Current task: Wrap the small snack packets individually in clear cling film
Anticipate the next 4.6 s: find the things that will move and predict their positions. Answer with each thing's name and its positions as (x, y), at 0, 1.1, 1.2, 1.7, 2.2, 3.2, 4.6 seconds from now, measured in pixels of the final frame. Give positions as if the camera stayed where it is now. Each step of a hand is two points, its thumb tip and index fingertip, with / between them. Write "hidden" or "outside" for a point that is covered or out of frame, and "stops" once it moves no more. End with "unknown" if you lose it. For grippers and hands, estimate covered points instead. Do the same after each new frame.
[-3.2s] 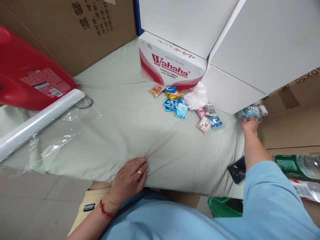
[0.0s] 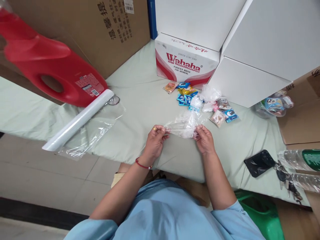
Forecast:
clear cling film sheet: (184, 127) (175, 123) (177, 123) (165, 126) (180, 140) (175, 145) (175, 145)
left hand: (166, 128)/(162, 130) (153, 131)/(146, 123) (154, 133)/(147, 123) (155, 133)/(148, 123) (145, 127)/(145, 125) (166, 140)/(166, 128) (165, 140)/(165, 129)
right hand: (196, 127)/(196, 131) (202, 126)/(204, 122) (202, 125)/(203, 119) (181, 125)/(176, 125) (177, 175)/(170, 161) (203, 115)/(204, 113) (210, 102)/(210, 105)

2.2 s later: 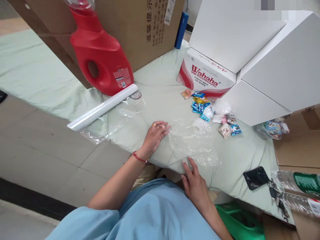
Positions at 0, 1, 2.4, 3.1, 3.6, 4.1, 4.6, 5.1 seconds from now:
clear cling film sheet: (193, 143) (186, 147) (186, 147) (186, 147) (186, 147) (186, 147) (186, 147) (181, 151)
yellow snack packet: (201, 101) (201, 101) (201, 101) (201, 101) (200, 97) (189, 144) (189, 137) (186, 140)
left hand: (165, 126)/(163, 123) (178, 141)/(179, 130) (178, 141)/(178, 130) (178, 141)/(179, 130) (178, 141)/(179, 130) (178, 139)/(179, 130) (177, 139)/(178, 128) (167, 139)/(174, 134)
right hand: (184, 175)/(181, 161) (215, 125)/(214, 124) (220, 114)/(219, 117) (207, 107)/(211, 105) (205, 99)/(205, 96) (193, 137)/(192, 139) (190, 141)/(189, 134) (193, 172)/(193, 151)

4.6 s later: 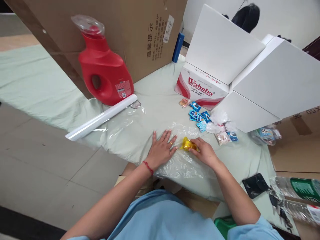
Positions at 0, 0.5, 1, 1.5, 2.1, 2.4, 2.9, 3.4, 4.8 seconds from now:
clear cling film sheet: (183, 153) (180, 159) (187, 152) (186, 146) (182, 142) (186, 143) (187, 140) (185, 144) (182, 140)
yellow snack packet: (188, 145) (185, 147) (185, 147) (185, 147) (185, 147) (186, 147) (186, 147) (183, 145) (180, 139)
left hand: (176, 147)/(177, 136) (166, 148)/(173, 142) (154, 151)/(173, 148) (171, 150)/(170, 144) (156, 131)/(156, 129) (182, 151)/(191, 147) (182, 149)/(186, 144) (169, 143)/(174, 143) (183, 157)/(189, 149)
right hand: (189, 149)/(187, 142) (193, 181)/(192, 159) (202, 158)/(197, 157) (196, 142)/(194, 145) (201, 140)/(199, 141) (186, 131)/(181, 128) (185, 127)/(187, 129) (183, 154)/(176, 150) (188, 140)/(185, 141)

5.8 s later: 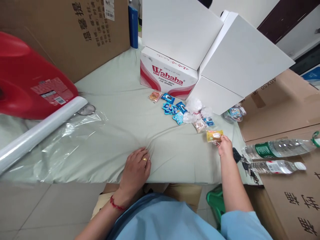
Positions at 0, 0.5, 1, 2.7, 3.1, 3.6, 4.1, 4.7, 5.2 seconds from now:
clear cling film sheet: (214, 136) (211, 126) (215, 128) stops
yellow snack packet: (214, 136) (211, 126) (214, 128) stops
clear cling film sheet: hidden (207, 110) (217, 113) (165, 138) (169, 144) (157, 141) (162, 143) (156, 148) (168, 146)
left hand: (149, 159)/(151, 157) (148, 158)/(151, 156) (148, 158)/(152, 156) (161, 139)/(155, 141) (156, 152)/(150, 153) (121, 132)/(111, 131) (160, 155)/(169, 155) (120, 152)/(123, 156) (154, 152)/(156, 138)
right hand: (219, 132)/(218, 135) (218, 120)/(217, 119) (215, 112)/(213, 114) (181, 137)/(174, 141) (189, 132)/(187, 134) (180, 135)/(181, 132) (181, 135)/(182, 132) (181, 135)/(182, 134) (194, 130)/(195, 130)

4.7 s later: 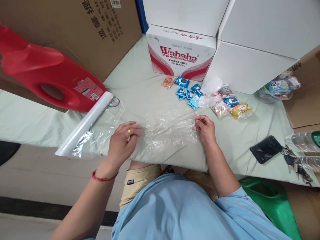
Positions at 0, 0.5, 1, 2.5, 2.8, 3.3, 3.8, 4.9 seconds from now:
clear cling film sheet: (169, 133) (182, 132) (184, 135) (177, 132) stops
crumpled wad of cling film: (211, 85) (211, 85) (211, 85) (211, 85) (210, 86) (219, 94) (216, 92) (214, 89)
left hand: (136, 136)/(140, 139) (169, 137)/(170, 124) (171, 140)/(170, 124) (163, 129)/(164, 119) stops
right hand: (195, 120)/(197, 119) (211, 115)/(213, 114) (204, 143)/(205, 135) (208, 107)/(207, 105) (202, 96)/(202, 96) (217, 91)/(216, 86) (217, 78)/(217, 75) (217, 104)/(219, 95)

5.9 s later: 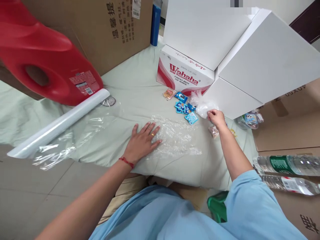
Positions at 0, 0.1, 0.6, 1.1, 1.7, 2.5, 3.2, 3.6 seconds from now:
light blue snack packet: (191, 118) (191, 118) (195, 114) (167, 144) (180, 141) (180, 141) (190, 136) (186, 109)
orange-pink snack packet: (169, 94) (169, 94) (169, 94) (169, 94) (169, 94) (170, 132) (170, 145) (170, 145)

